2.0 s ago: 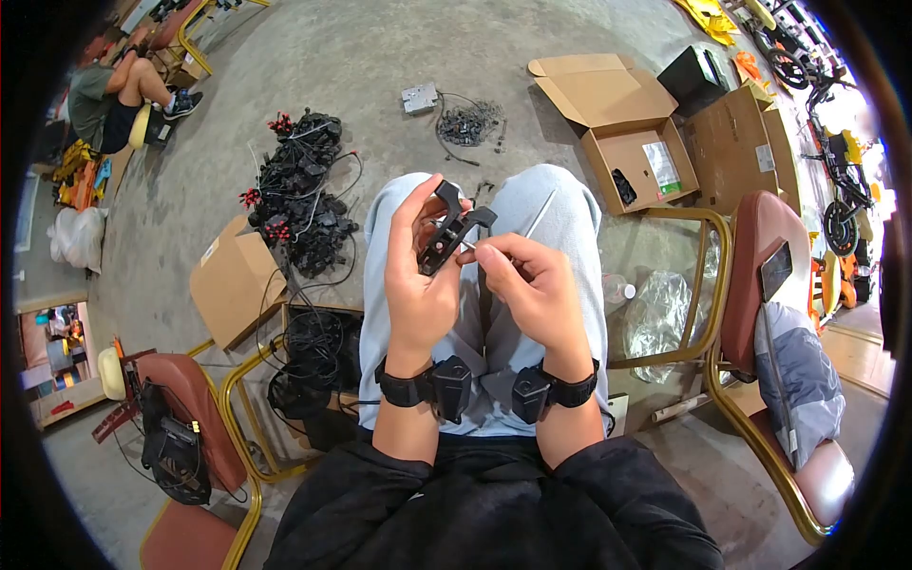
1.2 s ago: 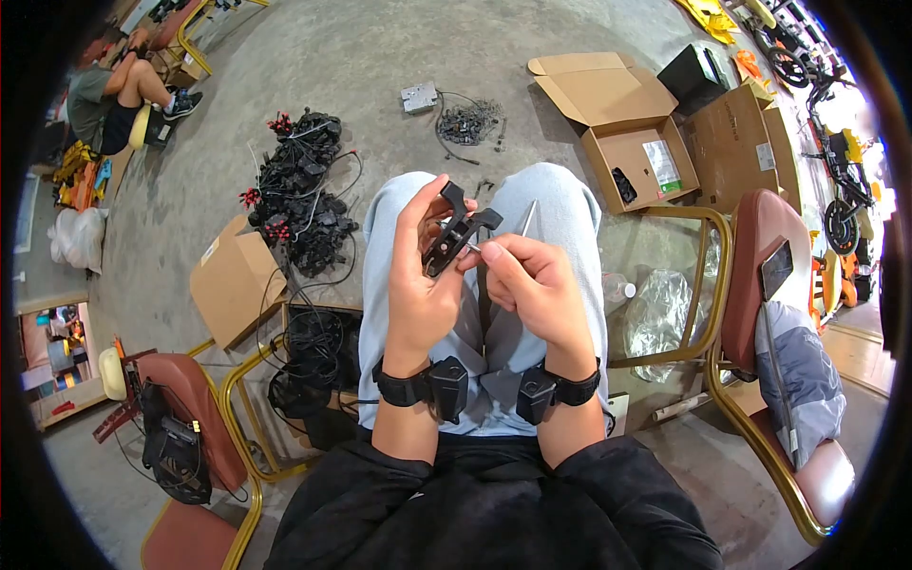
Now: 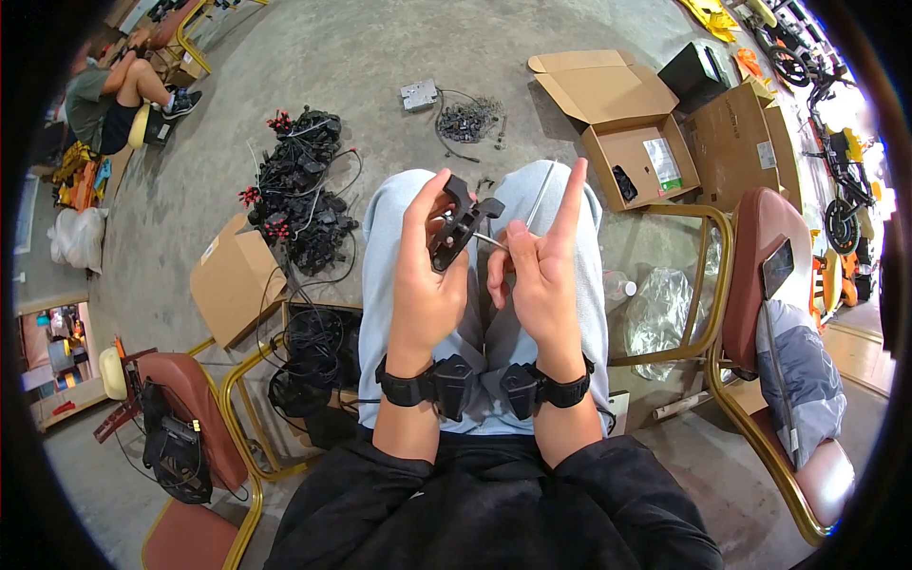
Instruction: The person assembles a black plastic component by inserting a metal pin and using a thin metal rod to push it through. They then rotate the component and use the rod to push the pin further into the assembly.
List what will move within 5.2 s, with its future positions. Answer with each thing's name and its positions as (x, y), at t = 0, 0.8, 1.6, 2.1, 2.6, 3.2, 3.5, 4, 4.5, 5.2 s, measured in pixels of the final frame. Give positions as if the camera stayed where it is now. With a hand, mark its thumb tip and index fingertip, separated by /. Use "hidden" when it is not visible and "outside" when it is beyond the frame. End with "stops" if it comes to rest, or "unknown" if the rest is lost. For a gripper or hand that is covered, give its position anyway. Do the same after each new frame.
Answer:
black plastic clamp bracket: (460, 227) (441, 224) (441, 225) (444, 226) (437, 222) (438, 220) (443, 223) stops
thin metal rod (hex key): (534, 209) (534, 235) (531, 232) (525, 230) (528, 231) (526, 252) (533, 231) (526, 230) stops
left hand: (470, 238)/(440, 176) (453, 234)/(425, 173) (455, 233)/(424, 175) (459, 235)/(426, 174) (451, 232)/(418, 174) (452, 229)/(421, 171) (460, 233)/(420, 169) (457, 240)/(436, 175) stops
right hand: (510, 230)/(578, 175) (491, 256)/(471, 247) (484, 260)/(469, 250) (487, 252)/(471, 253) (482, 254)/(466, 250) (476, 247)/(467, 234) (490, 250)/(474, 246) (493, 247)/(474, 251) (484, 248)/(468, 244) (492, 247)/(476, 246)

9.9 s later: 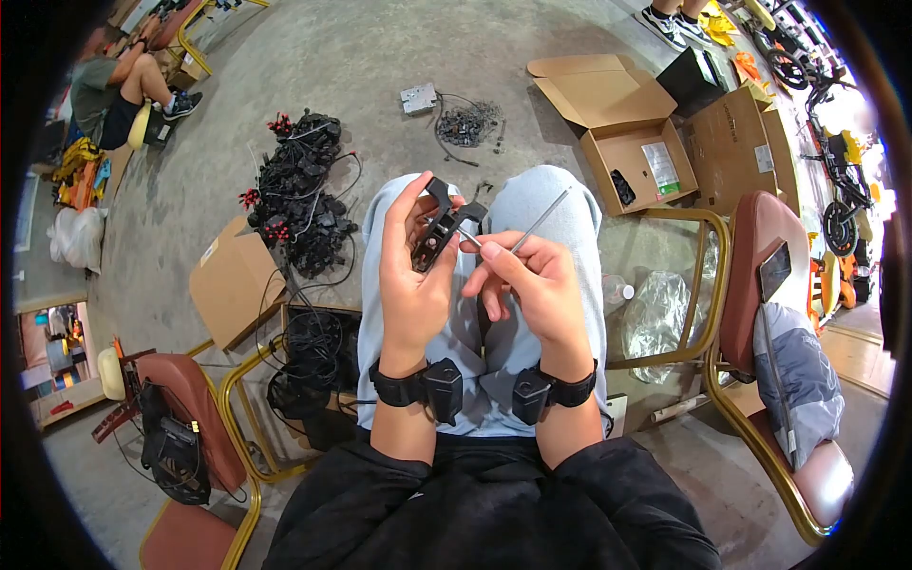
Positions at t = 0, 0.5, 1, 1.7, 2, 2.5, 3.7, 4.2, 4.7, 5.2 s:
black plastic clamp bracket: (442, 227) (447, 226) (446, 227) (452, 246) (453, 239) (444, 238) (450, 237) (459, 238) (457, 221) (463, 224)
left hand: (456, 235)/(428, 177) (459, 238)/(430, 176) (459, 239)/(429, 177) (456, 257)/(431, 193) (462, 251)/(439, 187) (452, 251)/(426, 186) (456, 249)/(435, 184) (465, 255)/(444, 188) (466, 233)/(443, 168) (461, 240)/(445, 177)
right hand: (492, 244)/(468, 248) (483, 247)/(466, 243) (488, 252)/(470, 253) (496, 263)/(473, 268) (496, 256)/(475, 266) (490, 249)/(470, 263) (496, 260)/(476, 266) (500, 257)/(481, 263) (500, 244)/(477, 250) (508, 241)/(485, 255)

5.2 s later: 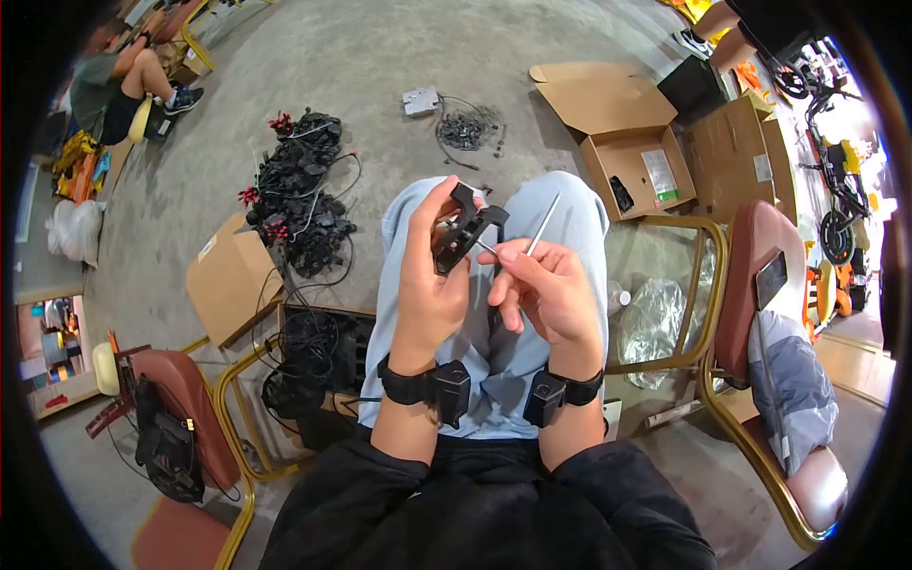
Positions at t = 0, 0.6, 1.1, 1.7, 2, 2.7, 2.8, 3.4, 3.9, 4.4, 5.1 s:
thin metal rod (hex key): (536, 238) (535, 238) (534, 269) (528, 239) (539, 254) (531, 231) stops
right hand: (510, 247)/(487, 260) (492, 254)/(474, 255) (493, 248)/(481, 243) (501, 251)/(478, 261) (491, 249)/(476, 244) (499, 244)/(476, 257) (494, 245)/(473, 253) (490, 248)/(471, 254) (498, 245)/(474, 255) (499, 242)/(478, 245) (491, 245)/(473, 247)

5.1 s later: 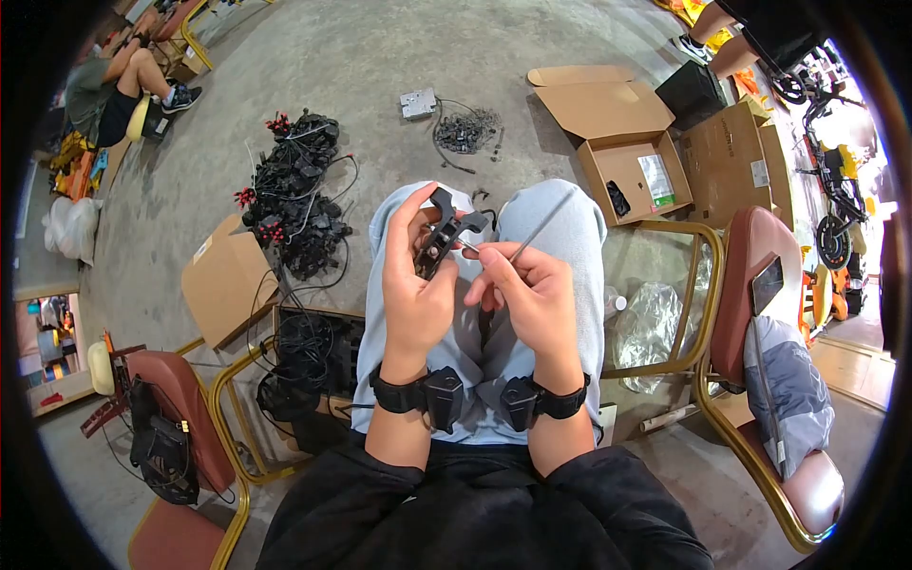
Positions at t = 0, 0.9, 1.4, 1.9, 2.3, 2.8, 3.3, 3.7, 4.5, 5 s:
thin metal rod (hex key): (530, 239) (528, 236) (527, 231) (526, 246) (530, 252) (526, 247) (535, 257) stops
left hand: (451, 257)/(431, 188) (448, 257)/(461, 192) (449, 265)/(466, 203) (446, 262)/(468, 206) (442, 262)/(465, 210) (444, 263)/(465, 210) (447, 262)/(472, 210) (448, 261)/(466, 211) (449, 266)/(473, 215) (449, 260)/(462, 209)
right hand: (488, 252)/(470, 253) (489, 250)/(467, 256) (492, 250)/(471, 257) (481, 261)/(459, 258) (481, 264)/(470, 283) (483, 257)/(472, 293) (481, 257)/(469, 282) stops

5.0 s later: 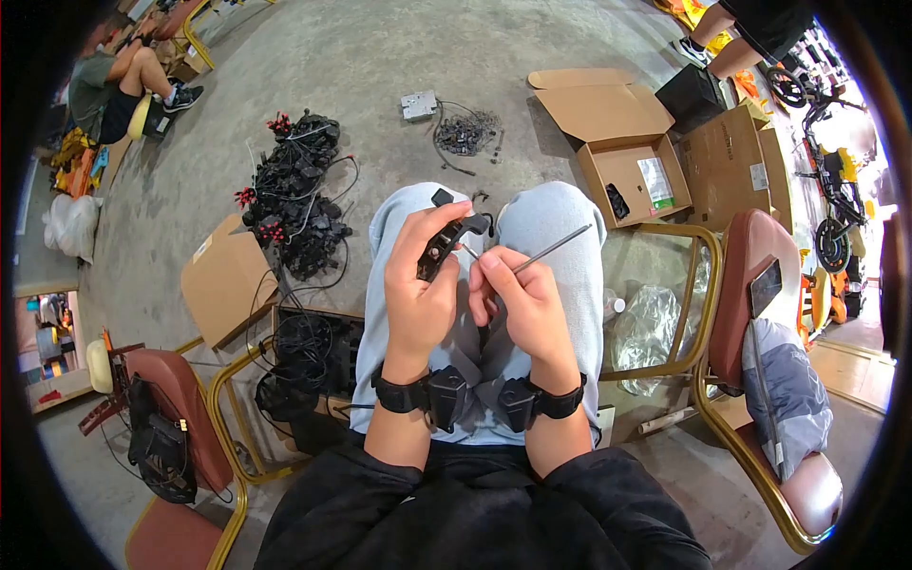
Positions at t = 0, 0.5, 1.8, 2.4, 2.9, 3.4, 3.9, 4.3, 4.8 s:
thin metal rod (hex key): (539, 255) (536, 261) (531, 256) (533, 256) (528, 286) (537, 256) (533, 284) (533, 256) (534, 271)

